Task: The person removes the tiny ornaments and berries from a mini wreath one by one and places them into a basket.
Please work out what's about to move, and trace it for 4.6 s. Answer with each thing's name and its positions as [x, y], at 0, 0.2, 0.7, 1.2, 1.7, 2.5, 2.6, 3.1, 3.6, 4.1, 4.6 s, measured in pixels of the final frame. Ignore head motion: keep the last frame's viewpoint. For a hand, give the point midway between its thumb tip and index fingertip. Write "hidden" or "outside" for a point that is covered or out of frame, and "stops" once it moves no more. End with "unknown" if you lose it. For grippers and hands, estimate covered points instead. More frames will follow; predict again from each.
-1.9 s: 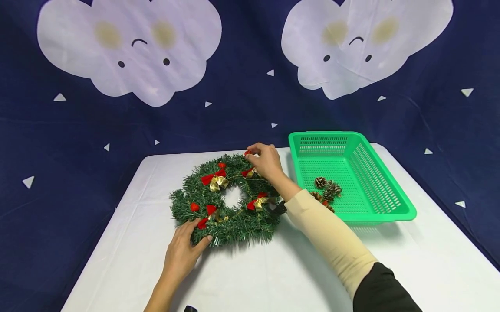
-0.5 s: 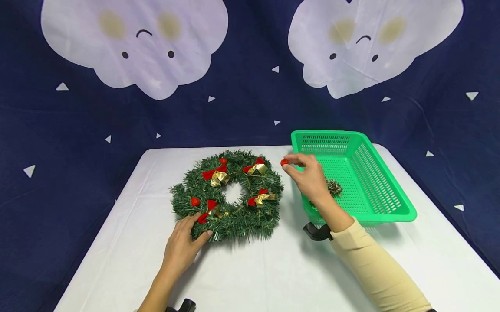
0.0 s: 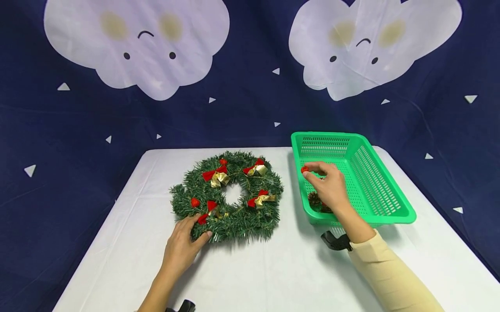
small red berry ornament: [305, 170] [311, 173] [325, 178] [330, 182] [334, 185] [335, 205] stops
right hand: [305, 169] [312, 172] [325, 177] [331, 180] [335, 185] [319, 175] [313, 173] [281, 165] [253, 163] [235, 169] [218, 180]

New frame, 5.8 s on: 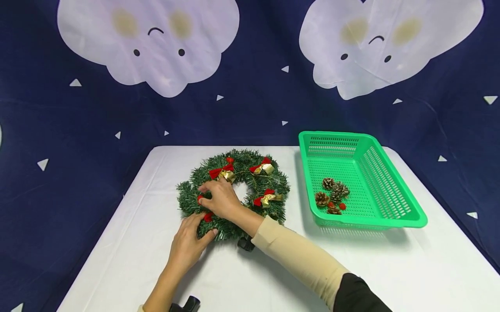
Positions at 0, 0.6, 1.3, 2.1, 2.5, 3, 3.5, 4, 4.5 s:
small red berry ornament: [201, 198] [201, 199] [201, 200] [212, 190] [228, 182] [248, 175] [272, 172] [297, 169] [317, 170]
right hand: [199, 195] [200, 197] [199, 198] [210, 190] [225, 182] [247, 175] [271, 170] [296, 169] [316, 169]

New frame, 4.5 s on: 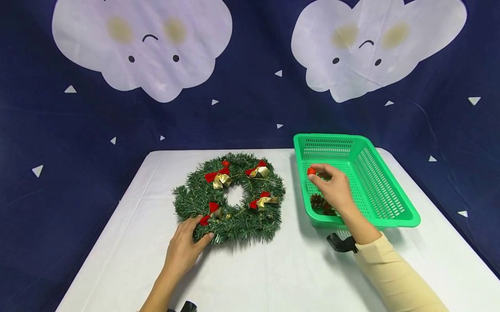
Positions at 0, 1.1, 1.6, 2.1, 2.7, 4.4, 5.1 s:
small red berry ornament: [312, 172] [329, 184] [329, 189] [334, 210] stops
right hand: [311, 170] [328, 184] [328, 190] [328, 188] [317, 179] [252, 158] [235, 152]

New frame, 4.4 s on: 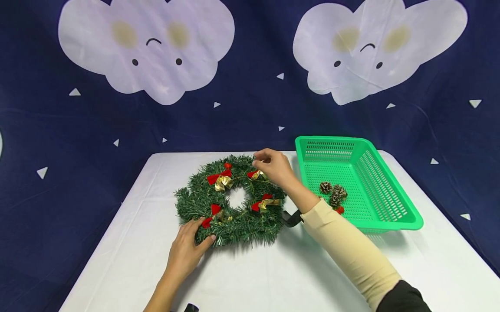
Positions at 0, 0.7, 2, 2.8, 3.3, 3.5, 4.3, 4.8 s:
small red berry ornament: [227, 166] [227, 166] [227, 165] [227, 165] [226, 161] [226, 160] [243, 160] [260, 162]
right hand: [254, 160] [237, 154] [227, 160] [227, 164] [228, 160] [228, 159] [244, 159] [262, 161]

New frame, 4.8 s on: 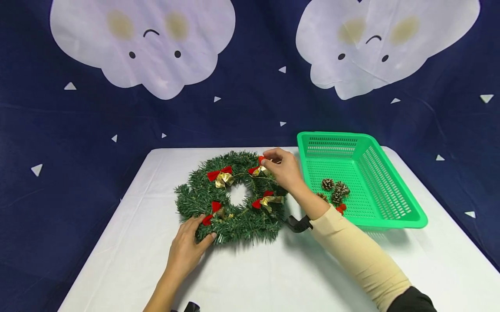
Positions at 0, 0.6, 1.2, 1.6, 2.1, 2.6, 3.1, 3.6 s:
small red berry ornament: [262, 159] [284, 166] [307, 174] [318, 179] [328, 183] [335, 185] [336, 204] [336, 204]
right hand: [263, 158] [285, 166] [308, 173] [319, 178] [330, 183] [337, 184] [339, 185] unknown

